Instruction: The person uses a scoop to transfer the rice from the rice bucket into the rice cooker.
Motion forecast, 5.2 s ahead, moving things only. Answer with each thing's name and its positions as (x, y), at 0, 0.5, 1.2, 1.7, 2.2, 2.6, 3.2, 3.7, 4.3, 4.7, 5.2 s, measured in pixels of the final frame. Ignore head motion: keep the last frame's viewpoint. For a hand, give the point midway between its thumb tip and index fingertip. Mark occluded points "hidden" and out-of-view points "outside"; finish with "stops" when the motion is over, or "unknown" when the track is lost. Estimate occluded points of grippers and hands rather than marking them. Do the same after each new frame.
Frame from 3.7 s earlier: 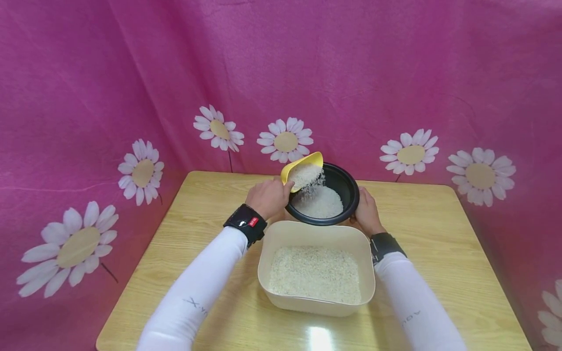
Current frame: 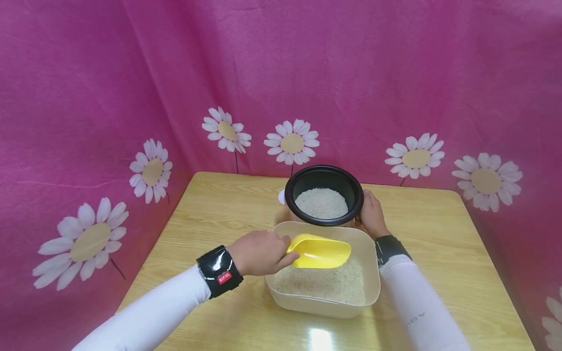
yellow plastic scoop: (316, 252) (306, 251) (306, 253) (306, 246) (315, 252) (319, 254) (324, 259) (327, 261) stops
left hand: (294, 254) (286, 252) (291, 257) (292, 254) (303, 261) (305, 263) (312, 266) (315, 268) (314, 267) (315, 267) (317, 263)

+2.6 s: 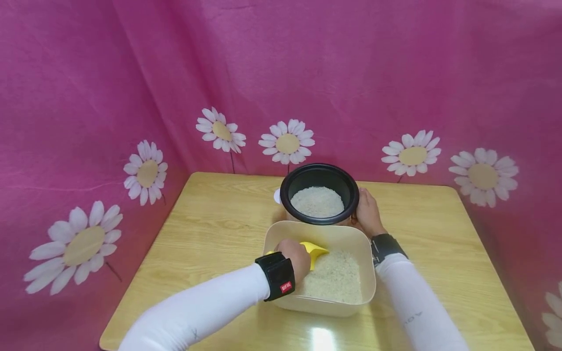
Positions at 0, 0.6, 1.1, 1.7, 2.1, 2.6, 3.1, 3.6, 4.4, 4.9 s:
yellow plastic scoop: (312, 253) (317, 259) (319, 261) (320, 261) (321, 262) (322, 262) (321, 261) (322, 263) (321, 269) (322, 272)
left hand: (298, 263) (305, 266) (307, 268) (307, 267) (308, 267) (310, 263) (311, 262) (309, 262) (307, 268) (306, 270)

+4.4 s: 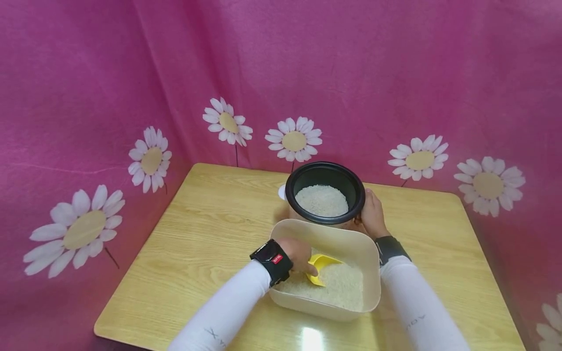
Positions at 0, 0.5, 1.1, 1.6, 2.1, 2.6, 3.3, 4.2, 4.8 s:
yellow plastic scoop: (322, 269) (323, 272) (324, 274) (329, 270) (331, 265) (332, 263) (334, 261) (330, 249) (333, 235)
left hand: (307, 267) (307, 268) (310, 268) (312, 264) (311, 261) (311, 260) (313, 258) (306, 252) (308, 241)

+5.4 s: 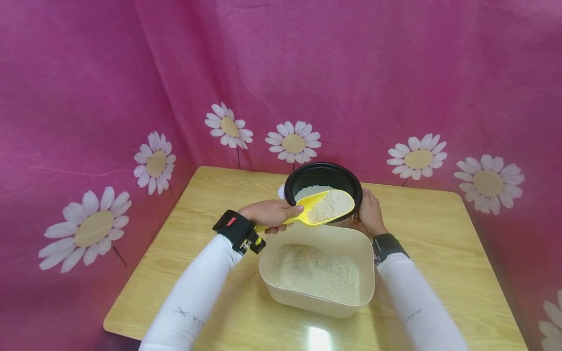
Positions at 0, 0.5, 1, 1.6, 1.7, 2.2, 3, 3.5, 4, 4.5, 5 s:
yellow plastic scoop: (322, 208) (319, 195) (315, 191) (313, 190) (314, 190) (313, 184) (313, 173) (313, 178) (322, 199) (328, 217) (324, 232)
left hand: (300, 219) (297, 206) (298, 205) (300, 204) (300, 204) (299, 198) (300, 184) (297, 190) (301, 206) (306, 221) (304, 233)

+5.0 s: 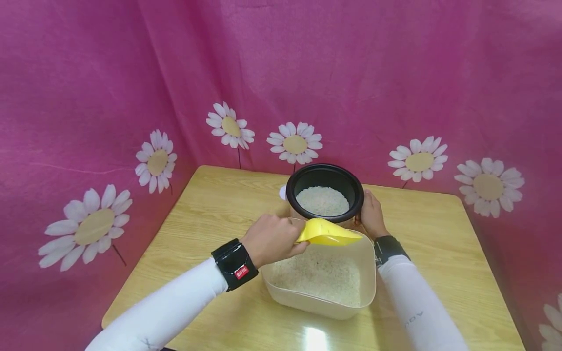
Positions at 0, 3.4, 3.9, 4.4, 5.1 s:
yellow plastic scoop: (326, 233) (304, 275) (311, 278) (317, 281) (316, 281)
left hand: (306, 234) (302, 269) (308, 272) stops

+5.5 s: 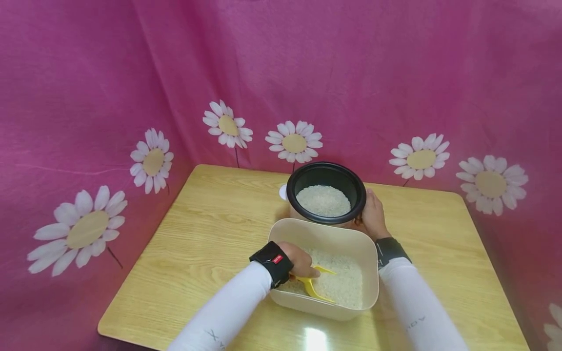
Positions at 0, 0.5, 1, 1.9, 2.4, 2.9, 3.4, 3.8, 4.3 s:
yellow plastic scoop: (319, 282) (318, 282) (318, 282) (323, 280) (325, 279) (329, 275) (327, 263) (326, 254) (330, 236)
left hand: (311, 272) (310, 273) (308, 273) (311, 271) (312, 271) (312, 264) (305, 254) (301, 249) (303, 235)

